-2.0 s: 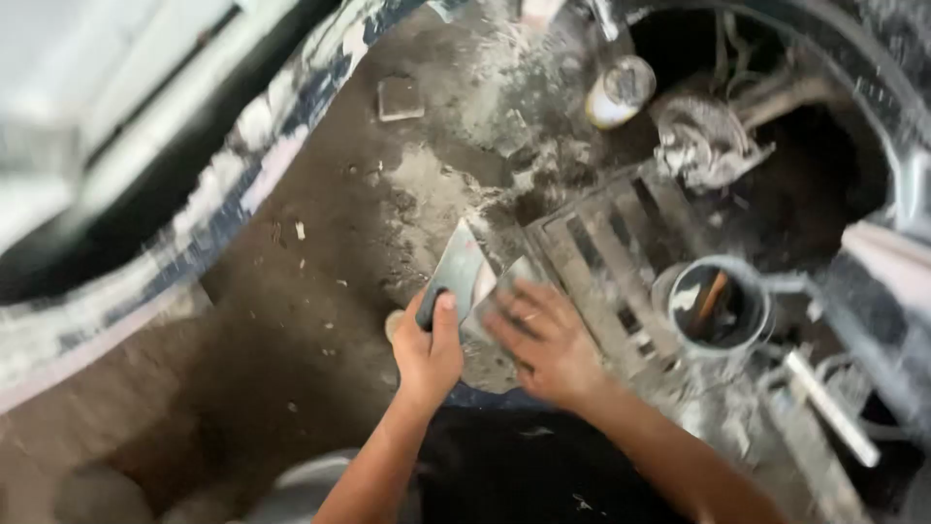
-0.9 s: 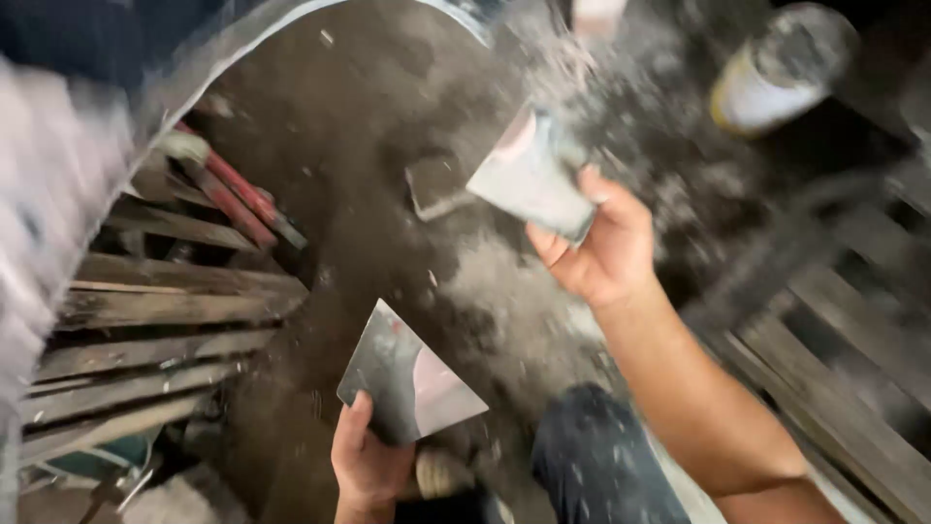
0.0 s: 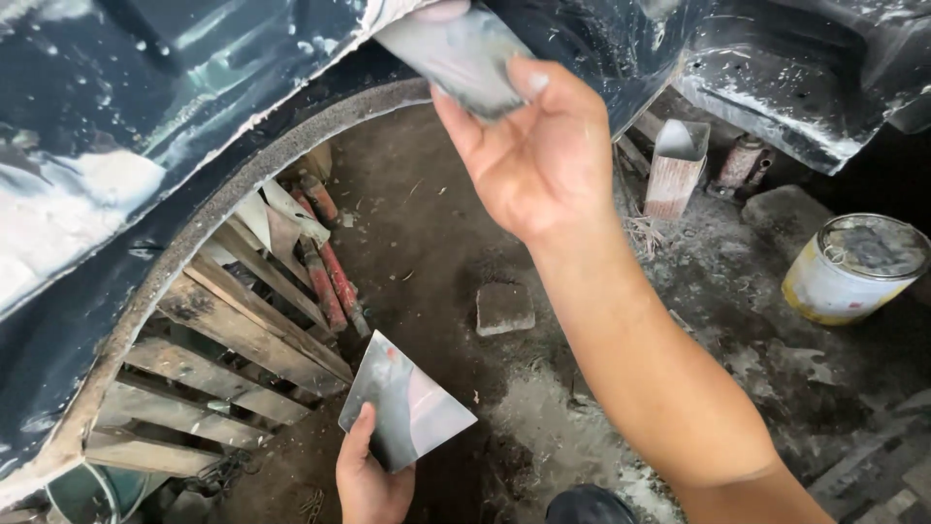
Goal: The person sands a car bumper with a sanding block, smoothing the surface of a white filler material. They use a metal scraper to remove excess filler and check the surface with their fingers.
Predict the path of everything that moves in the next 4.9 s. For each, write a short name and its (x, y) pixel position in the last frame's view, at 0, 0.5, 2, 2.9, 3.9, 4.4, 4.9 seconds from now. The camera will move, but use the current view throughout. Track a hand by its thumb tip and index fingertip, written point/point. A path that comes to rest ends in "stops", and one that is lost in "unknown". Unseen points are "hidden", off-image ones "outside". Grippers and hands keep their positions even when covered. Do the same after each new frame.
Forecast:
metal filler scraper with red spot: (399, 403) (398, 404) (389, 397) (377, 399) (391, 397) (398, 399) (403, 405)
metal filler scraper: (463, 52) (510, 50) (424, 374) (532, 62) (473, 116) (412, 97) (516, 137)
left hand: (365, 408)/(381, 384) (365, 408)/(380, 388) (352, 408)/(361, 378) (343, 405)/(350, 379) (362, 400)/(367, 377) (372, 395)/(378, 371) (378, 404)/(384, 381)
right hand: (521, 61)/(486, 36) (575, 73)/(535, 35) (483, 414)/(431, 381) (549, 73)/(541, 37) (518, 103)/(500, 92) (459, 98)/(439, 73) (565, 175)/(545, 137)

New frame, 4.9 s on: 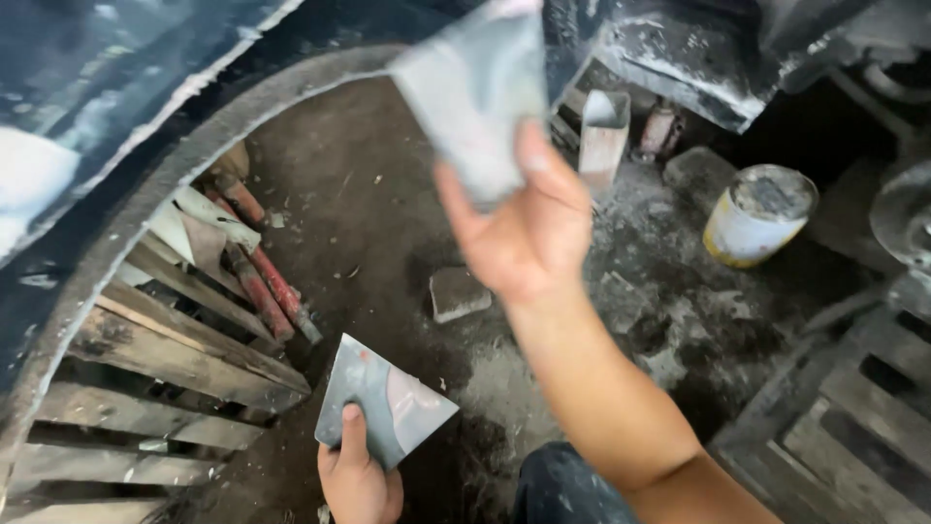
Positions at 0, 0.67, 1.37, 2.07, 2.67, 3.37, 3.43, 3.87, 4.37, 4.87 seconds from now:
metal filler scraper with red spot: (378, 403) (384, 405) (387, 403) (377, 400) (383, 405) (345, 399) (348, 378) (277, 421) (307, 409) (321, 406)
metal filler scraper: (480, 95) (497, 31) (516, 36) (425, 365) (432, 424) (460, 364) (463, 345) (398, 402) (334, 98) (366, 73)
left hand: (351, 407)/(354, 381) (359, 409)/(364, 390) (361, 408)/(366, 391) (339, 413)/(342, 381) (375, 434)/(366, 407) (316, 411)/(316, 378) (317, 404)/(316, 374) (258, 446)/(257, 428) (277, 429)/(275, 408) (294, 422)/(295, 402)
right hand: (536, 130)/(509, 95) (528, 4)/outside outside (493, 369)/(476, 329) (484, 450)/(423, 450) (506, 401)/(456, 383) (503, 390)/(459, 369) (460, 415)/(419, 388) (410, 82)/(367, 56) outside

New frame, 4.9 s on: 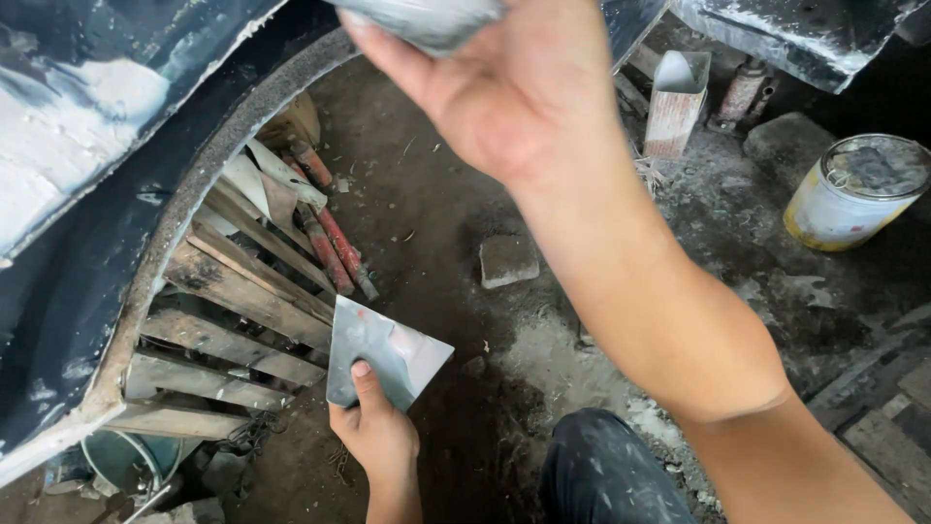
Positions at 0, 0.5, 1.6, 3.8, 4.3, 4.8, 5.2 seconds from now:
metal filler scraper with red spot: (381, 354) (389, 356) (353, 386) (322, 520) outside (313, 522) (308, 514)
metal filler scraper: (425, 17) (364, 74) (462, 363) (214, 108) (268, 153) (354, 235) (403, 452)
left hand: (357, 365)/(359, 348) (367, 364)/(369, 347) (321, 396)/(318, 364) outside/(295, 507) outside/(279, 517) outside/(275, 504) outside/(275, 496)
right hand: outside (450, 43)/(407, 7) (503, 379)/(450, 358) (294, 61)/(247, 26) (337, 128)/(285, 78) (413, 294)/(346, 231) (463, 479)/(398, 459)

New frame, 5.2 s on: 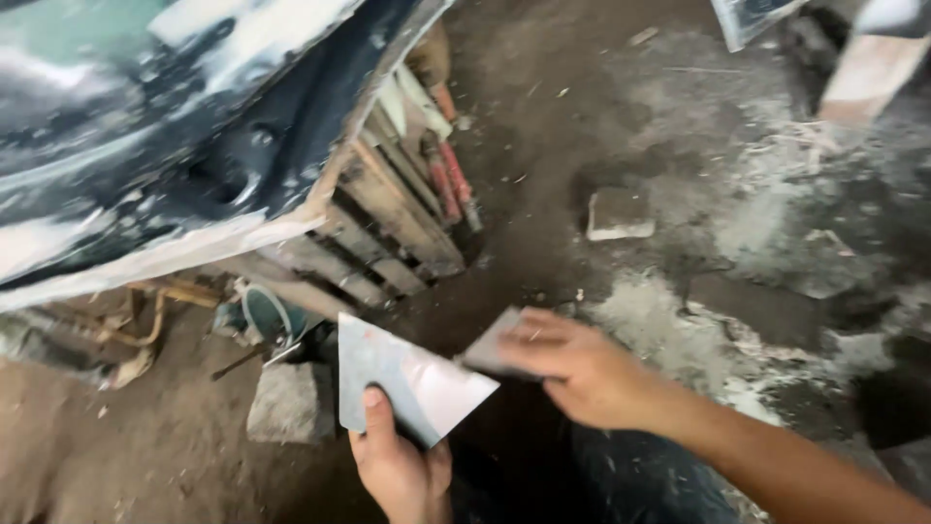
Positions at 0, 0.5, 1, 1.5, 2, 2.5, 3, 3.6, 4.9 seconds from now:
metal filler scraper with red spot: (403, 383) (306, 443) (354, 422) (362, 415) (353, 416) (359, 404) (363, 396) (278, 437) hidden
metal filler scraper: (498, 346) (485, 325) (363, 84) (498, 113) (367, 29) (476, 251) (448, 362) (569, 116) hidden
left hand: (378, 392)/(377, 363) (287, 464)/(266, 440) (324, 441)/(311, 412) (331, 431)/(324, 401) (322, 434)/(313, 406) (324, 419)/(323, 387) (364, 433)/(348, 397) (320, 412)/(339, 375) unknown
right hand: (549, 384)/(493, 350) (511, 357)/(481, 314) (419, 90)/(381, 68) (560, 142)/(468, 62) (443, 2)/outside (523, 319)/(481, 262) (481, 403)/(431, 385) (615, 145)/(565, 105) unknown

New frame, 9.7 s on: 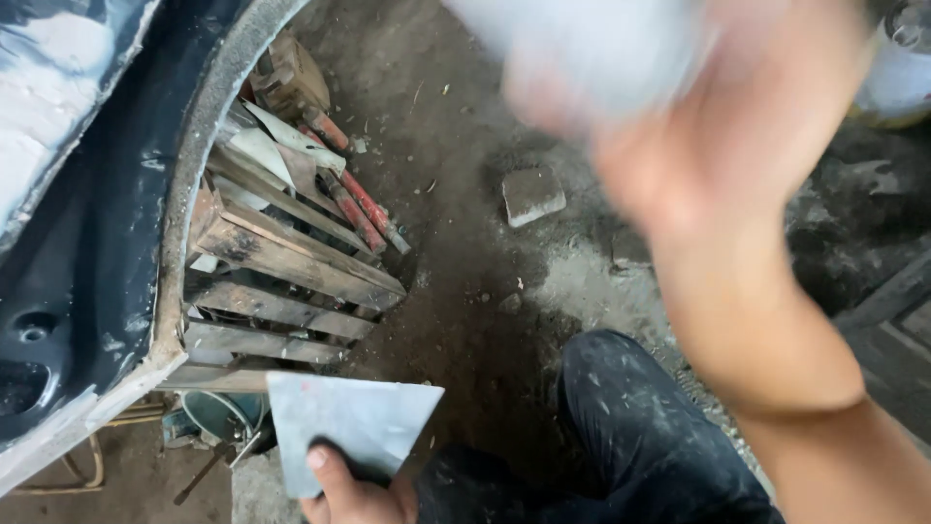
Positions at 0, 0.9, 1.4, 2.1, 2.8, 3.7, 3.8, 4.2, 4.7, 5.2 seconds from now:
metal filler scraper with red spot: (346, 429) (419, 410) (408, 427) (373, 426) (417, 410) (411, 415) (398, 420) (471, 419) (396, 443) (413, 410)
metal filler scraper: hidden (469, 407) (465, 398) (451, 406) (464, 384) (471, 369) (491, 392) (420, 328) (318, 426) (383, 358)
left hand: (314, 447)/(306, 416) (410, 437)/(394, 404) (377, 438)/(376, 404) (376, 457)/(355, 431) (390, 432)/(390, 404) (381, 431)/(377, 407) (379, 443)/(379, 418) (429, 422)/(439, 395) (352, 459)/(362, 419) (372, 423)/(382, 398)

